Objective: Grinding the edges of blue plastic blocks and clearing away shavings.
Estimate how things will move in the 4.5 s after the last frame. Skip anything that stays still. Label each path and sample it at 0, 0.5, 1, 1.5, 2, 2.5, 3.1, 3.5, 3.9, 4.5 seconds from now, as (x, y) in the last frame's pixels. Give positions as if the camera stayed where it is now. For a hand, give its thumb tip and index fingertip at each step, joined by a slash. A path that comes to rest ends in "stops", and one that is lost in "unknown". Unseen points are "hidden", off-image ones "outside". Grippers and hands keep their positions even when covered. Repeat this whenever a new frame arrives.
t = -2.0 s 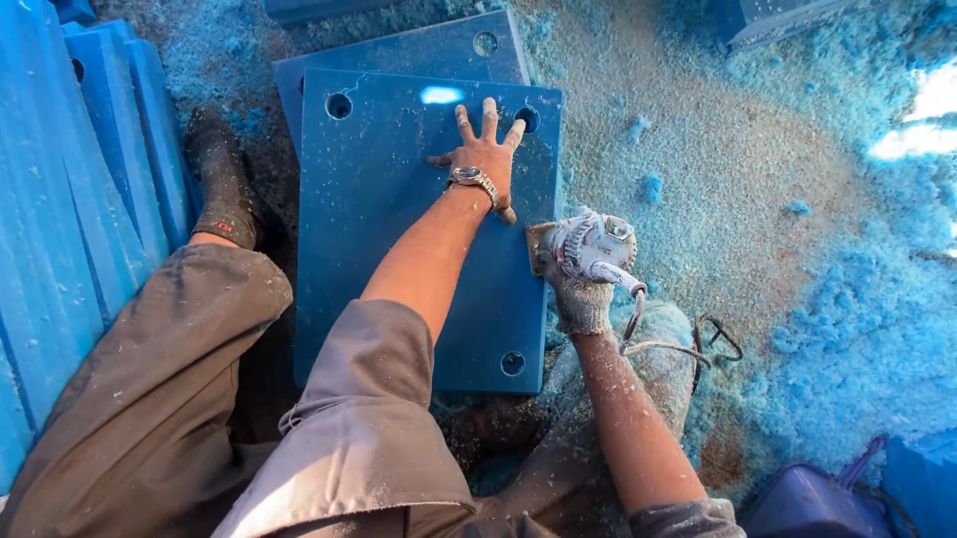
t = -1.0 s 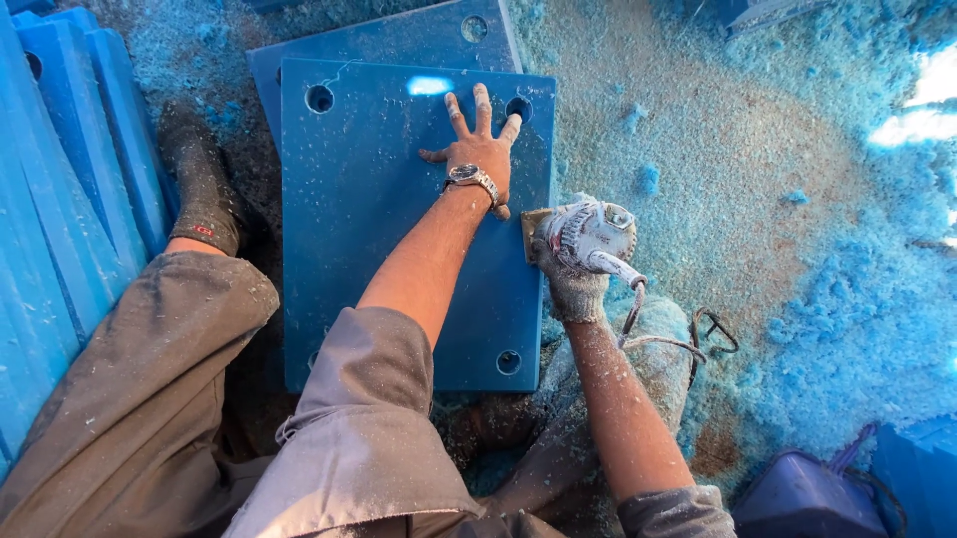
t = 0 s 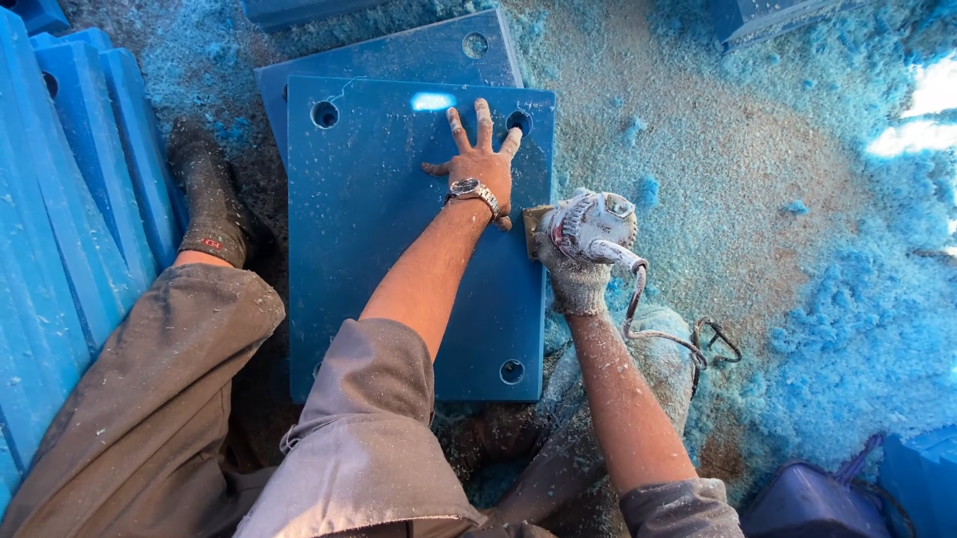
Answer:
grey corded edge trimmer: (585, 227) (586, 217) (588, 208) (589, 197) (591, 187) (590, 229) (588, 196) (588, 191) (588, 187) (589, 181)
right hand: (537, 241)/(555, 211) (539, 233)/(552, 205) (537, 222)/(558, 191) (538, 211)/(560, 180) (537, 204)/(564, 172) (540, 242)/(560, 215) (539, 207)/(557, 184) (540, 205)/(563, 178) (540, 199)/(564, 175) (540, 195)/(570, 169)

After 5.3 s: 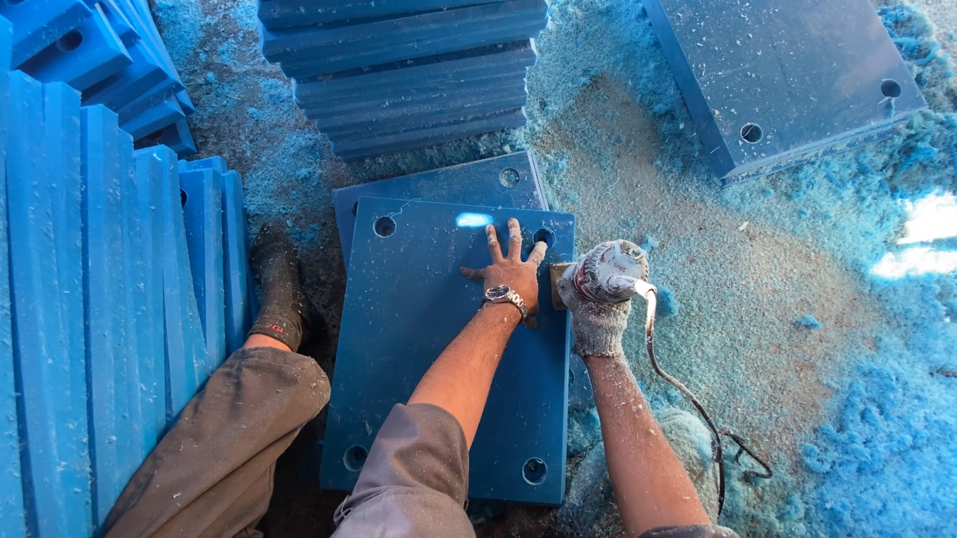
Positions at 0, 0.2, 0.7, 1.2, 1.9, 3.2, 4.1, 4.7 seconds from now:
grey corded edge trimmer: (604, 273) (603, 272) (603, 264) (603, 258) (605, 248) (609, 226) (612, 211) (613, 202)
right hand: (560, 286)/(589, 261) (560, 284)/(589, 260) (558, 276)/(588, 251) (560, 269)/(593, 247) (564, 259)/(597, 240) (569, 239)/(608, 216) (570, 225)/(607, 207) (571, 217)/(608, 199)

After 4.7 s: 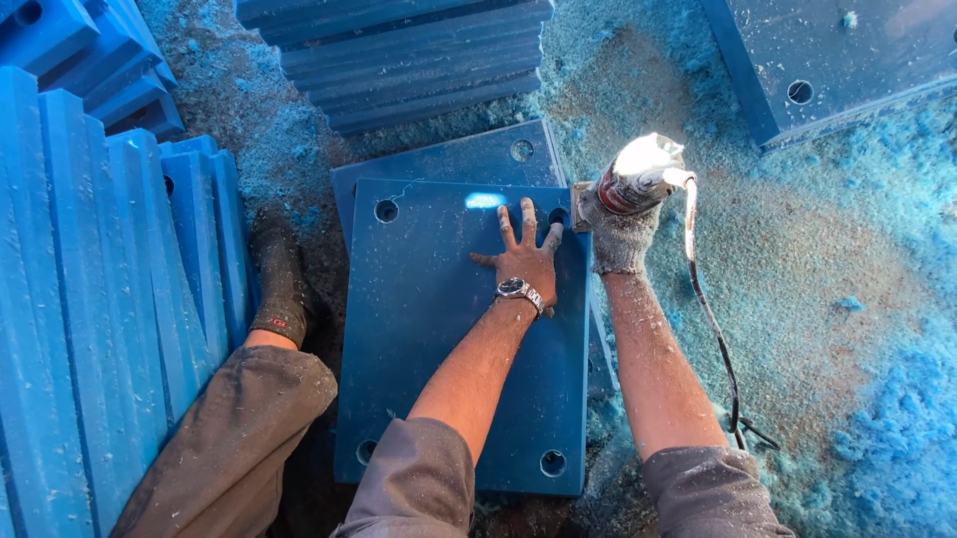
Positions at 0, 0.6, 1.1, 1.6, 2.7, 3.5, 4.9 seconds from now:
grey corded edge trimmer: (632, 181) (636, 167) (636, 161) (635, 151) (639, 173) (726, 271) (694, 415)
blue plastic block with corner holes: (467, 327) (467, 327) (467, 327) (467, 327) (467, 327) (448, 321) (451, 275)
left hand: (550, 312)/(563, 222) (550, 305)/(565, 221) (549, 306)/(564, 221) (550, 306)/(563, 221) (552, 304)/(566, 219) (585, 281)/(550, 217) (558, 446)/(558, 415)
right hand: (586, 198)/(626, 177) (588, 188)/(627, 168) (585, 182)/(627, 161) (586, 172)/(628, 150) (589, 189)/(625, 164) (677, 265)/(701, 247) (657, 419)/(701, 370)

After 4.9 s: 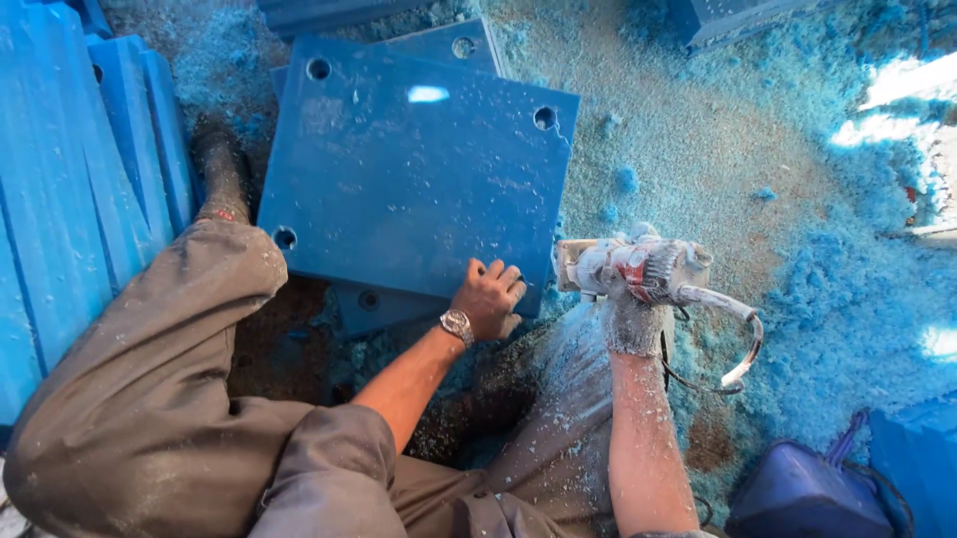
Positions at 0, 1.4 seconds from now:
grey corded edge trimmer: (634, 269) (582, 257)
blue plastic block with corner holes: (419, 172) (406, 147)
left hand: (517, 317)/(517, 289) (546, 296)/(537, 244)
right hand: (601, 272)/(642, 233) (549, 271)/(570, 243)

